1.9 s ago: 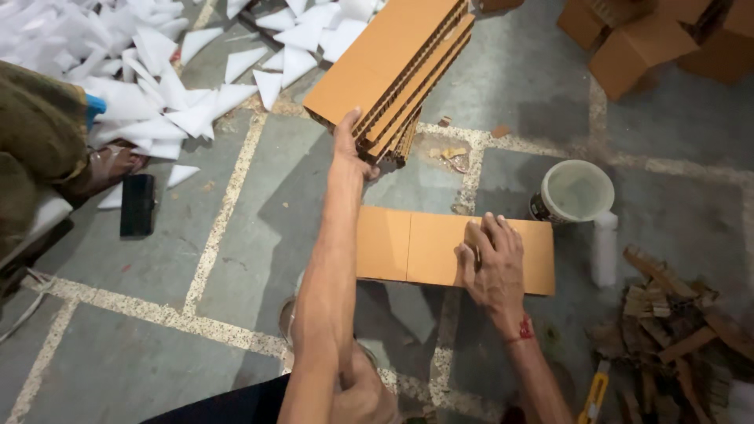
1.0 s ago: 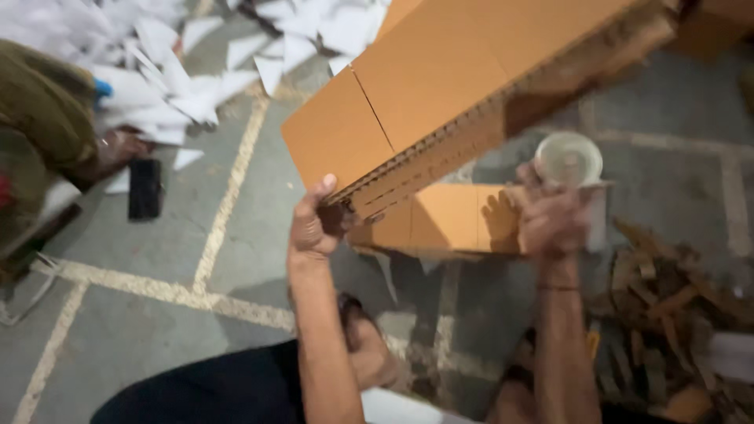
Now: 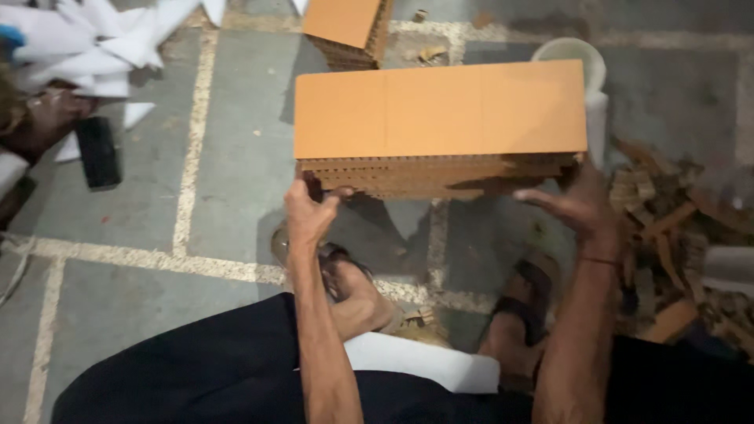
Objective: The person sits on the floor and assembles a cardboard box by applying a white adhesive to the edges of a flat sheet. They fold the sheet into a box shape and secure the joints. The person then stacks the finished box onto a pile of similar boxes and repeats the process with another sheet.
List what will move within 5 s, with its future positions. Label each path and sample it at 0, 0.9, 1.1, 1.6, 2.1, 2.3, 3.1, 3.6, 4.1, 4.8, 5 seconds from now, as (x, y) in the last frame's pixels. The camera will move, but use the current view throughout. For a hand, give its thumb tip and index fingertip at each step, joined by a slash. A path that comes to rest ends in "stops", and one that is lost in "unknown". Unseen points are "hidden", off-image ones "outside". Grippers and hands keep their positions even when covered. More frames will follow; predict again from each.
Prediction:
bundle of honeycomb cardboard sheets: (439, 115) (447, 108) (428, 114) (460, 98) (470, 93) (473, 93) (439, 117) (434, 118) (424, 115) (429, 119) (455, 120)
tall stack of honeycomb cardboard sheets: (439, 179) (441, 169) (422, 171) (449, 168) (461, 165) (464, 164) (437, 174) (429, 172) (422, 170) (424, 172) (439, 175)
left hand: (348, 186)/(325, 168) (362, 190)/(343, 165) (355, 187)/(335, 165) (337, 192)/(321, 157) (344, 182)/(335, 163) (341, 183)/(334, 164) (352, 186)/(343, 178) (349, 185)/(343, 175) (355, 186)/(344, 178) stops
right hand: (518, 178)/(551, 127) (502, 188)/(522, 171) (505, 189)/(520, 176) (508, 183)/(521, 169) (509, 178)/(521, 165) (511, 174)/(522, 163) (512, 181)/(526, 168) (521, 179)/(527, 172) (525, 183)/(540, 159) (515, 188)/(521, 180) (514, 187)/(516, 182)

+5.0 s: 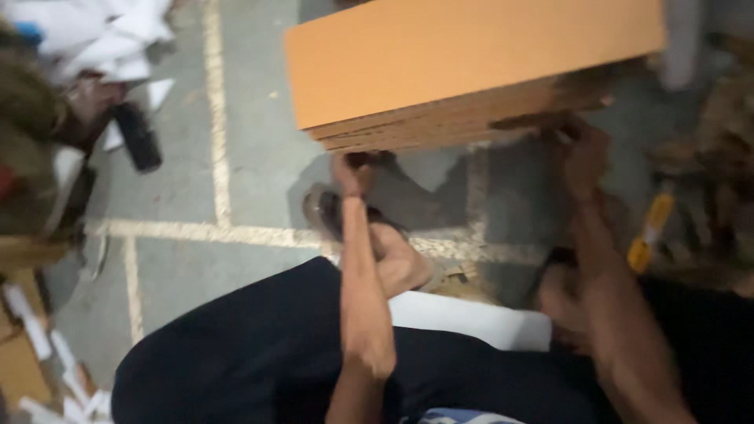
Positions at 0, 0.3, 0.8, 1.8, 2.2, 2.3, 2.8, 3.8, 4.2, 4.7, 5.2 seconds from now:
bundle of honeycomb cardboard sheets: (474, 59) (475, 40) (464, 33) (454, 23) (451, 21) (451, 15) (473, 11) (447, 19) (432, 10) (435, 27) (435, 35)
tall stack of honeycomb cardboard sheets: (459, 127) (473, 116) (472, 107) (456, 105) (457, 102) (459, 98) (474, 95) (457, 100) (441, 106) (434, 115) (430, 118)
left hand: (364, 155)/(362, 145) (364, 156)/(360, 144) (378, 138)/(353, 115) (346, 143)/(330, 124) (356, 141)/(341, 122) (355, 140)/(341, 120) (360, 136)/(349, 121) (337, 139)/(312, 118) (321, 134)/(308, 104) (331, 134)/(324, 112) (332, 141)/(323, 111)
right hand: (548, 131)/(552, 124) (542, 130)/(551, 126) (534, 141)/(564, 111) (570, 98)/(573, 97) (545, 114)/(557, 94) (550, 111)/(561, 103) (544, 118)/(555, 115) (541, 115)/(558, 105) (549, 95)/(556, 79) (560, 102)/(584, 62) (553, 107)/(580, 68)

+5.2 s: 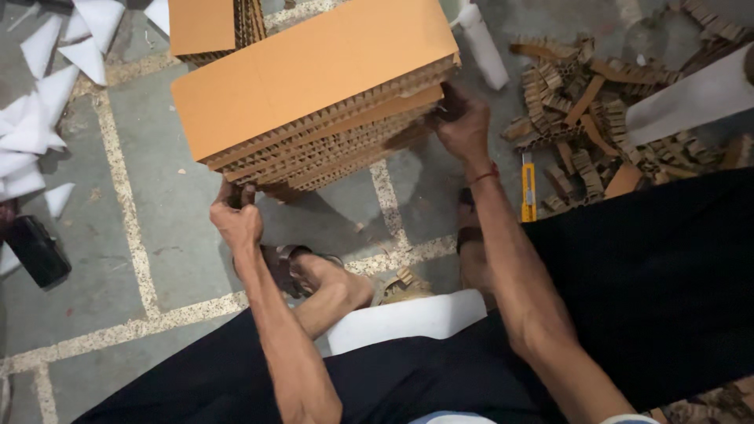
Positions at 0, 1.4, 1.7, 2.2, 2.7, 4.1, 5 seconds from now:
left hand: (249, 190)/(234, 164) (235, 180)/(201, 155) (233, 175)/(198, 155) (227, 171)/(207, 154) (233, 169)/(201, 150) (231, 179)/(178, 156) (219, 172)/(187, 152)
right hand: (424, 116)/(432, 84) (443, 97)/(437, 36) (431, 107)/(442, 46) (438, 95)/(436, 75) (442, 94)/(444, 79) (424, 102)/(439, 39) (422, 87)/(433, 40)

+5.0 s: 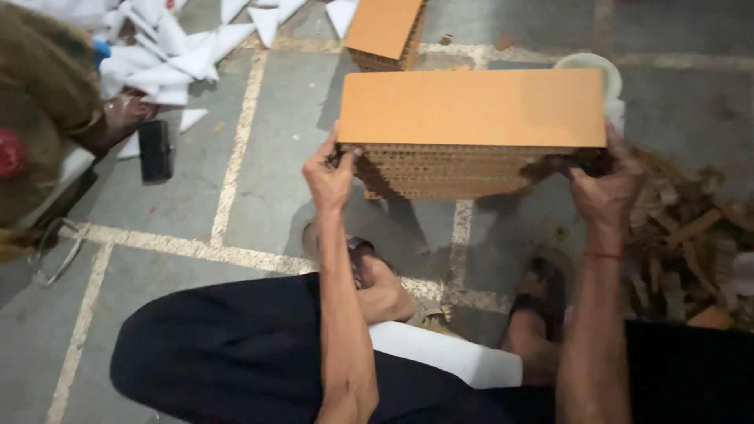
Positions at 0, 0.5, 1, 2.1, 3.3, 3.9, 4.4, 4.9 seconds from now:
bundle of honeycomb cardboard sheets: (474, 112) (466, 111) (469, 109) (470, 107) (489, 84) (473, 114) (480, 112) (321, 139)
left hand: (353, 150)/(338, 124) (350, 152)/(335, 122) (350, 150)/(334, 120) (328, 133)/(337, 123) (346, 136)/(315, 109) (353, 144)/(344, 137) (322, 154)/(298, 123) (320, 198)/(336, 158)
right hand: (565, 149)/(595, 114) (570, 155)/(575, 136) (573, 154)/(577, 134) (584, 131)/(595, 114) (642, 120)/(647, 102) (582, 142)/(591, 136) (609, 160)/(623, 123) (450, 191)/(440, 167)

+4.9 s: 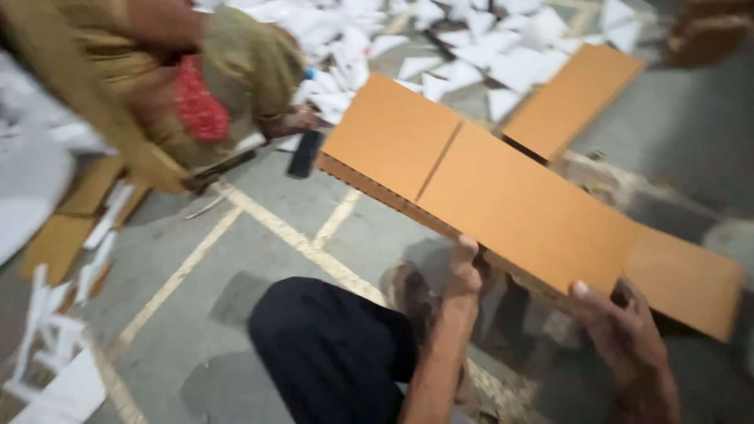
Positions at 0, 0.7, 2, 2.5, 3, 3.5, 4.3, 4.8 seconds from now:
bundle of honeycomb cardboard sheets: (483, 194) (493, 199) (502, 209) (630, 224) (620, 238) (613, 240) (602, 237) (622, 246)
tall stack of honeycomb cardboard sheets: (660, 283) (660, 283) (660, 283) (660, 283) (654, 301) (638, 300) (612, 297) (602, 297)
left hand: (461, 240)/(486, 214) (450, 239)/(460, 219) (420, 200)/(401, 183) (502, 200)/(476, 186) (500, 246)/(490, 209) (485, 240)/(480, 214) (473, 233)/(469, 212) (479, 232)/(472, 224)
right hand: (587, 289)/(580, 263) (597, 298)/(598, 279) (642, 304)/(662, 257) outside (719, 349)/(751, 320) (716, 346)/(740, 332) (703, 346)/(727, 337) (732, 354)/(740, 351)

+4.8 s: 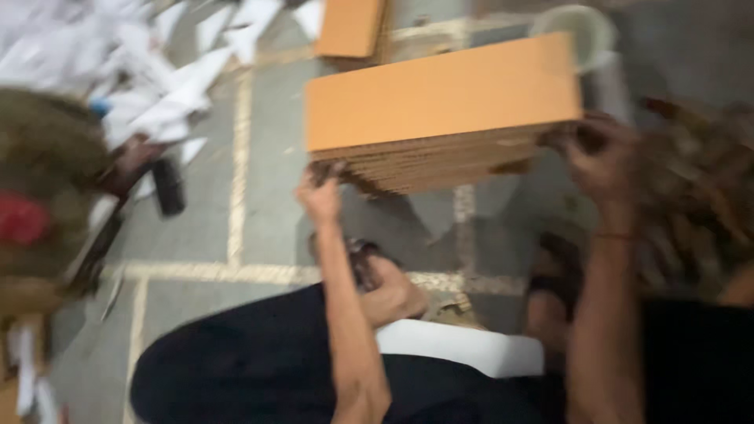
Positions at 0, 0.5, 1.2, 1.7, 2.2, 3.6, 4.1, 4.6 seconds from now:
bundle of honeycomb cardboard sheets: (443, 97) (447, 95) (447, 85) (431, 94) (432, 100) (462, 102) (450, 105) (453, 108)
tall stack of honeycomb cardboard sheets: (436, 165) (416, 165) (426, 160) (425, 162) (435, 163) (439, 160) (429, 163) (431, 164)
left hand: (337, 165)/(327, 162) (335, 163)/(313, 146) (344, 196)/(334, 174) (363, 193)/(358, 187) (363, 193)/(362, 187) (367, 209)/(353, 187) (367, 203)/(354, 188) (355, 205)/(349, 184)
right hand: (561, 133)/(566, 126) (566, 135)/(574, 123) (511, 168)/(516, 150) (519, 166)/(523, 152) (521, 164)/(527, 156) (518, 161)/(523, 166) (509, 164)/(513, 165) (518, 164)/(519, 166)

